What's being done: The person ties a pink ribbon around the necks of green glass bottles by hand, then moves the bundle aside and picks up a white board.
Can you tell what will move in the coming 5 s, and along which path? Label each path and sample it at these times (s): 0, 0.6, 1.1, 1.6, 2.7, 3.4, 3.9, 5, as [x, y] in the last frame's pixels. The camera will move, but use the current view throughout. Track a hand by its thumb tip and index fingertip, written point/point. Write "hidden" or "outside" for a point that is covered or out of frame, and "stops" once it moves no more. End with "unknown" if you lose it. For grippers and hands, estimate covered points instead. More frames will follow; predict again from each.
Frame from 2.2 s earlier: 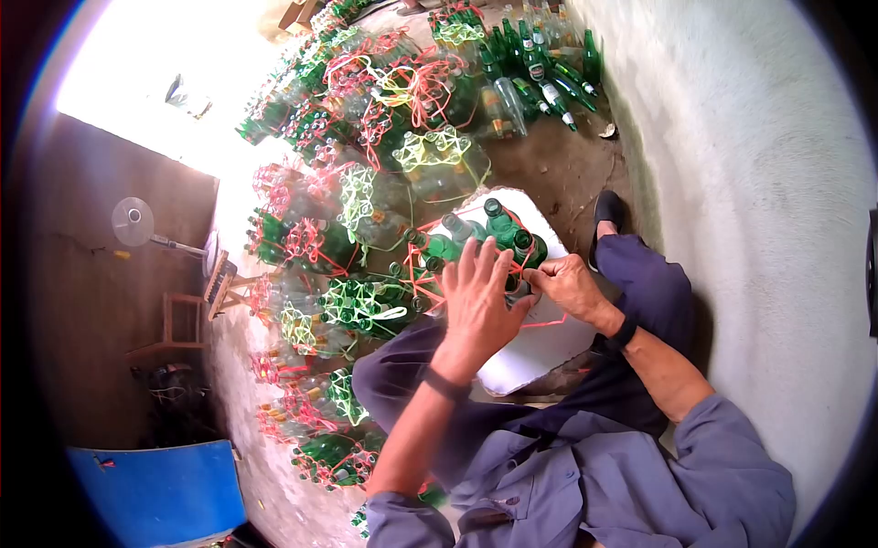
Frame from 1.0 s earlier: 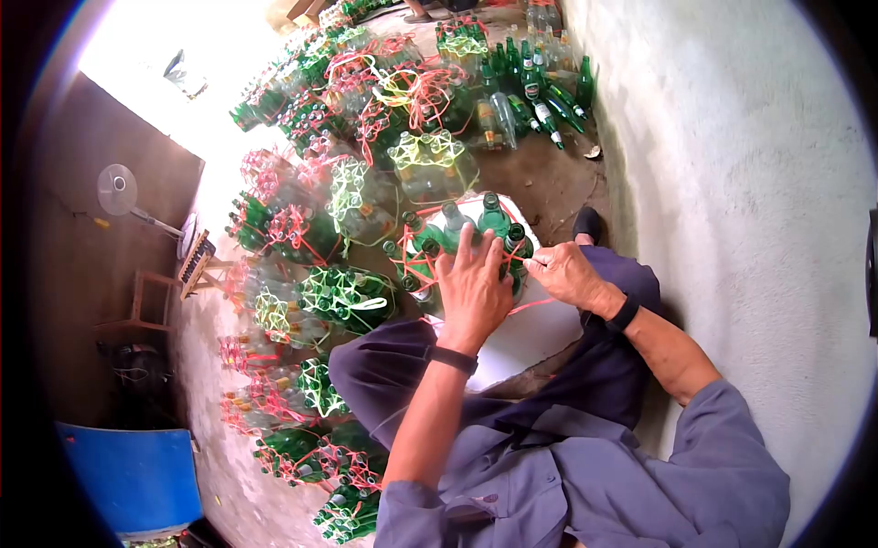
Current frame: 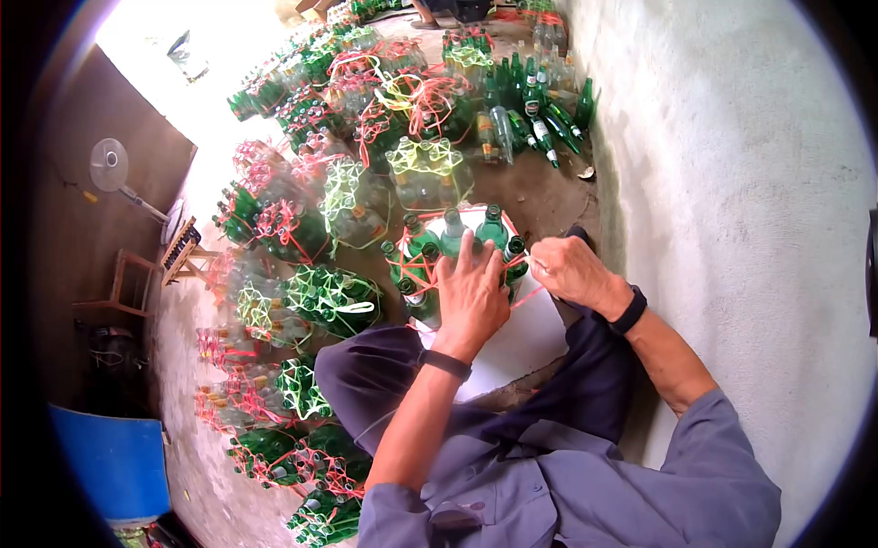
bundle of green glass bottles: [457, 258] [456, 253] [458, 255] [458, 264] [467, 256] [470, 256] [475, 254] [469, 262]
pink plastic ribbon: [530, 260] [516, 225] [515, 235] [515, 239] [520, 267] [527, 267] [520, 263] [502, 269]
left hand: [500, 286]/[496, 249] [497, 288]/[496, 250] [496, 304]/[488, 259] [461, 306]/[399, 276] [515, 287]/[522, 247] [521, 283]/[532, 248] [518, 280]/[518, 252] [468, 266]/[471, 259]
right hand: [531, 261]/[543, 262] [513, 225]/[523, 223] [512, 234]/[516, 239] [510, 235]/[517, 241] [509, 268]/[516, 276] [519, 264]/[539, 280] [517, 262]/[517, 269] [518, 266]/[513, 272]

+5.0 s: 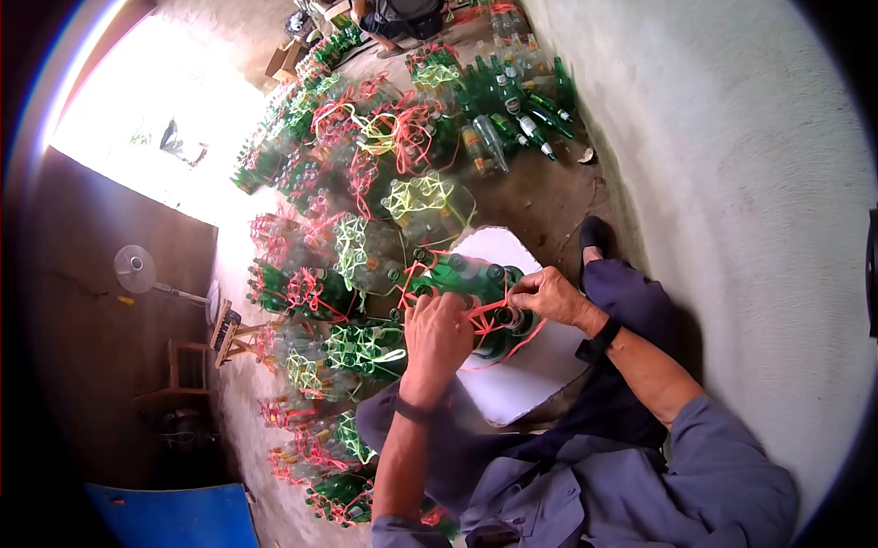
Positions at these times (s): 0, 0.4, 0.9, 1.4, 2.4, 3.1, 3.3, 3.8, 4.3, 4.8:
pink plastic ribbon: [497, 306] [496, 300] [506, 298] [523, 286] [514, 279] [483, 258] [482, 254] [490, 259] [524, 312] [537, 338]
left hand: [460, 314]/[459, 307] [447, 293]/[448, 290] [453, 303]/[455, 294] [515, 313]/[495, 282] [515, 309]/[474, 270] [512, 309]/[475, 270] [512, 315]/[478, 272] [484, 382]/[474, 361] [525, 384]/[488, 354] [544, 386]/[528, 370]
right hand: [514, 297]/[511, 303] [512, 296]/[511, 298] [523, 293]/[529, 297] [523, 284]/[537, 286] [520, 274]/[528, 275] [481, 257]/[485, 249] [480, 261]/[488, 255] [478, 248]/[486, 259] stops

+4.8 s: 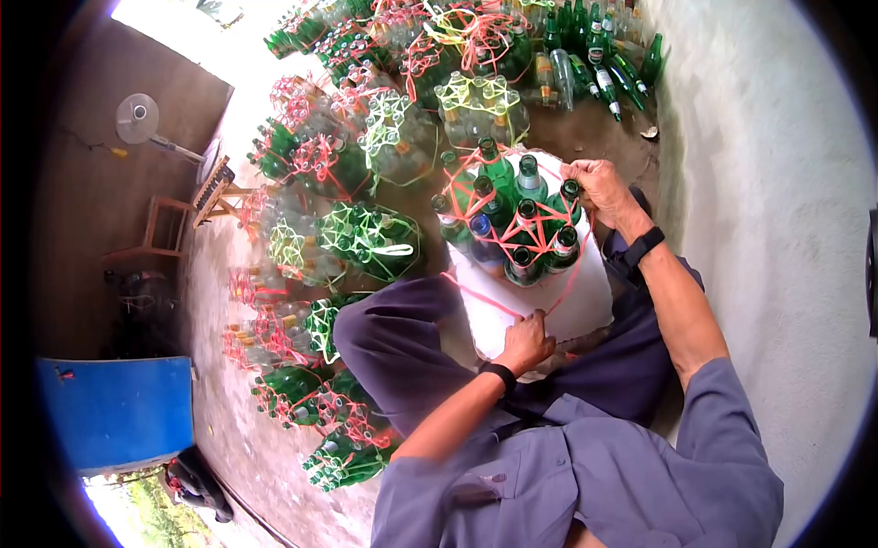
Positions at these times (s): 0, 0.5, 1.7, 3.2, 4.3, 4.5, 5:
bundle of green glass bottles: [509, 215] [509, 215] [516, 207] [530, 194] [531, 201] stops
pink plastic ribbon: [571, 281] [593, 284] [567, 210] [560, 200] [540, 208] [541, 208] [552, 202]
left hand: [551, 334]/[538, 312] [561, 349]/[557, 330] [468, 194]/[472, 167] [564, 238]/[571, 185] [504, 212]/[504, 203] [504, 203]/[505, 193] [508, 206]/[507, 200]
right hand: [560, 162]/[562, 176] [562, 162]/[563, 177] [567, 193]/[566, 208] [546, 197]/[565, 209] [550, 197]/[551, 206] [549, 193]/[550, 206] [570, 199]/[581, 216]

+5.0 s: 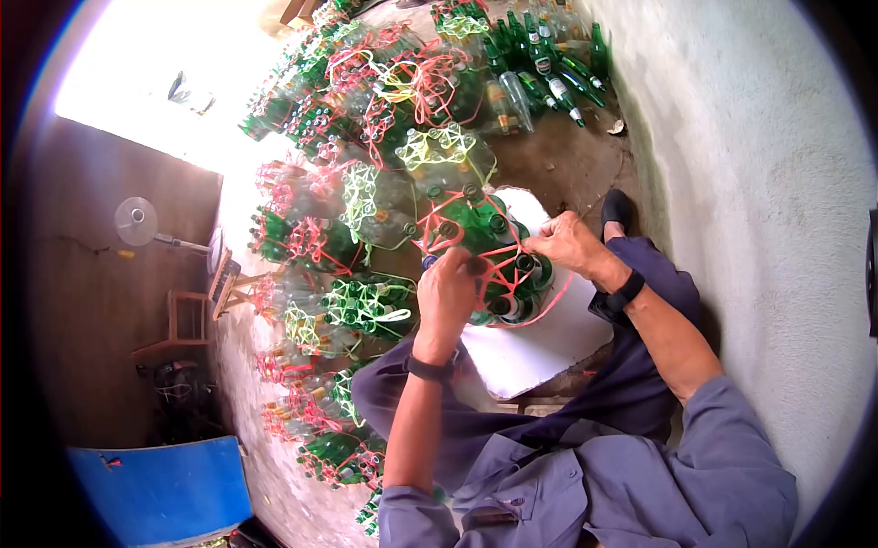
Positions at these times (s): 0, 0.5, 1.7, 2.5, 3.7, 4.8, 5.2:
pink plastic ribbon: [510, 249] [534, 257] [514, 294] [520, 293] [491, 243] [520, 251] [516, 251]
left hand: [468, 266]/[467, 259] [514, 292]/[502, 253] [454, 308]/[420, 267] [499, 285]/[485, 251] [490, 282]/[470, 240] [511, 268]/[500, 215] [515, 266]/[503, 212]
right hand: [527, 240]/[543, 253] [537, 253]/[559, 273] [518, 291]/[535, 309] [518, 293]/[547, 303] [488, 238]/[505, 234] [513, 244]/[514, 247] [506, 244]/[507, 229]

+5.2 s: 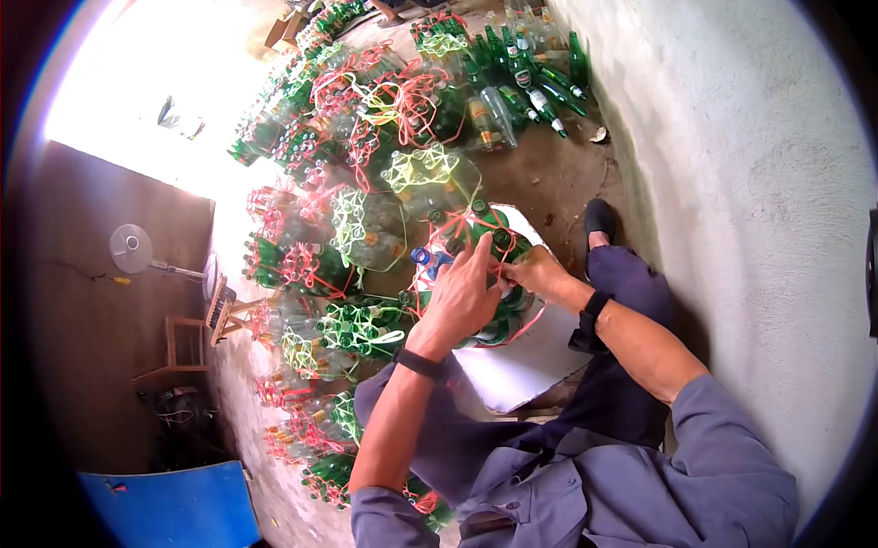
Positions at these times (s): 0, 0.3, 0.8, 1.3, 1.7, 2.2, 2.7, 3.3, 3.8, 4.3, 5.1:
pink plastic ribbon: [501, 269] [498, 270] [515, 265] [511, 270] [494, 269] [486, 262] [493, 262] [505, 278] [508, 277] [519, 282] [518, 261]
left hand: [500, 284]/[485, 232] [499, 284]/[488, 227] [500, 280]/[486, 222] [474, 261]/[471, 244] [451, 266]/[450, 246] [437, 241]/[437, 234] [438, 230]/[443, 225] [469, 282]/[455, 240] [496, 282]/[469, 247] stops
right hand: [490, 263]/[491, 248] [500, 272]/[503, 266] [523, 258]/[533, 270] [524, 270]/[531, 276] [513, 270]/[518, 277] [502, 264]/[504, 277] [502, 259]/[502, 275] [507, 276]/[523, 294] [511, 275]/[530, 287] [520, 282]/[541, 290] [524, 259]/[540, 260]

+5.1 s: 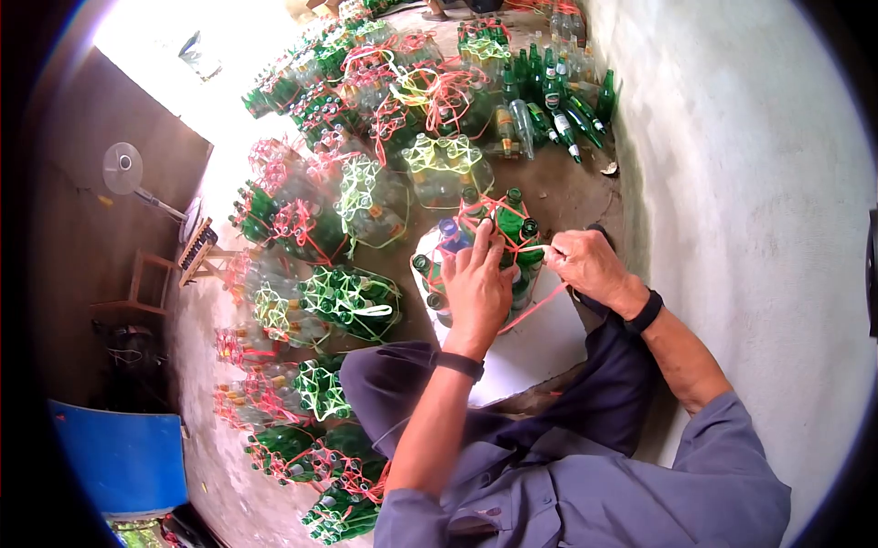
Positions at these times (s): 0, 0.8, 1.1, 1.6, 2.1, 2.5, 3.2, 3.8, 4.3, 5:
pink plastic ribbon: [543, 249] [527, 215] [522, 214] [538, 224] [530, 290] [502, 309] [533, 304] [537, 293] [530, 286] [524, 275]
left hand: [508, 267]/[499, 234] [509, 269]/[500, 236] [509, 269]/[500, 236] [507, 317]/[505, 289] [492, 364]/[481, 346] [423, 333]/[413, 340] [466, 428]/[483, 414] [473, 305]/[443, 281] [421, 278]/[424, 276] [484, 274]/[484, 246]
right hand: [550, 248]/[564, 252] [527, 212]/[537, 208] [521, 212]/[529, 214] [527, 209]/[532, 226] [526, 208]/[533, 219] [527, 207]/[534, 220] [527, 205]/[531, 223] [529, 209]/[535, 225] [526, 236]/[527, 247] [522, 270]/[522, 276]

